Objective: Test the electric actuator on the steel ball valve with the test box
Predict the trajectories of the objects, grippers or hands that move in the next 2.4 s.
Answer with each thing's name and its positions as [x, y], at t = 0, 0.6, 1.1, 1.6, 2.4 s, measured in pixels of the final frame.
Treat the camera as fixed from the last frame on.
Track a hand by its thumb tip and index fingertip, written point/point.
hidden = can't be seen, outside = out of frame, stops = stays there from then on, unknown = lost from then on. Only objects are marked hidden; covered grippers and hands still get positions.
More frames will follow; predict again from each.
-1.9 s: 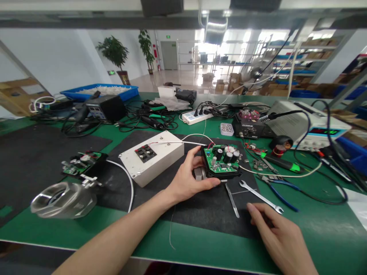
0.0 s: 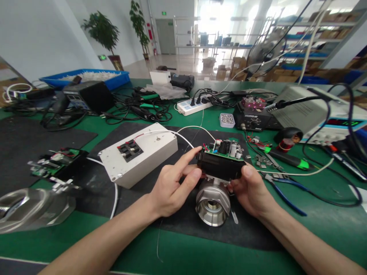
steel ball valve with black electric actuator and white lead: [218, 180] [226, 183] [226, 171] [228, 170] [227, 167]
left hand: [198, 175]/[201, 146] [204, 177]/[214, 160] [139, 141]/[142, 137] [152, 138]/[151, 131] [216, 149]/[210, 146]
right hand: [240, 165]/[224, 162] [239, 160]/[224, 156] [234, 154]/[222, 150] [237, 150]/[221, 148] [235, 148]/[222, 151]

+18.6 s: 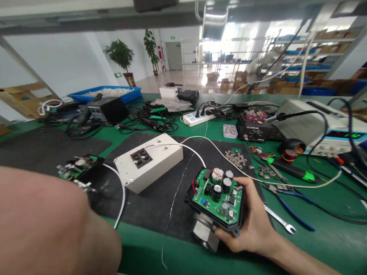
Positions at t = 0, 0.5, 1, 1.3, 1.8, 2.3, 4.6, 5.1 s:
steel ball valve with black electric actuator and white lead: [216, 206] [214, 205] [212, 205] [212, 205] [214, 199] [226, 179] [228, 162] [228, 162]
right hand: [213, 229]/[229, 184] [211, 225]/[226, 183] [209, 228]/[223, 183] [209, 229]/[222, 183] [214, 213]/[223, 177] [235, 171]/[231, 170] unknown

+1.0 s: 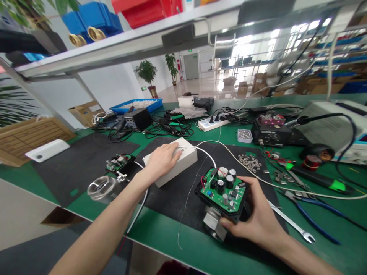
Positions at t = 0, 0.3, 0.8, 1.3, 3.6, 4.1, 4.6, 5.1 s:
steel ball valve with black electric actuator and white lead: [221, 200] [221, 199] [223, 195] [236, 179] [239, 164] stops
right hand: [217, 217]/[232, 182] [217, 217]/[231, 182] [221, 204]/[232, 177] [243, 171]/[241, 171] unknown

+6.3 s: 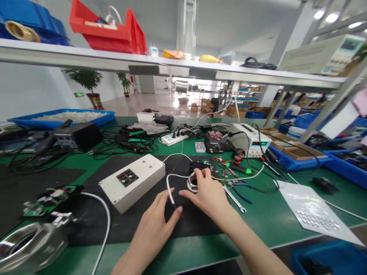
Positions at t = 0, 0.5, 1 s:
steel ball valve with black electric actuator and white lead: [199, 173] [193, 174] [184, 195]
right hand: [183, 190]/[195, 172] [189, 199]/[196, 180] [194, 218]/[203, 198]

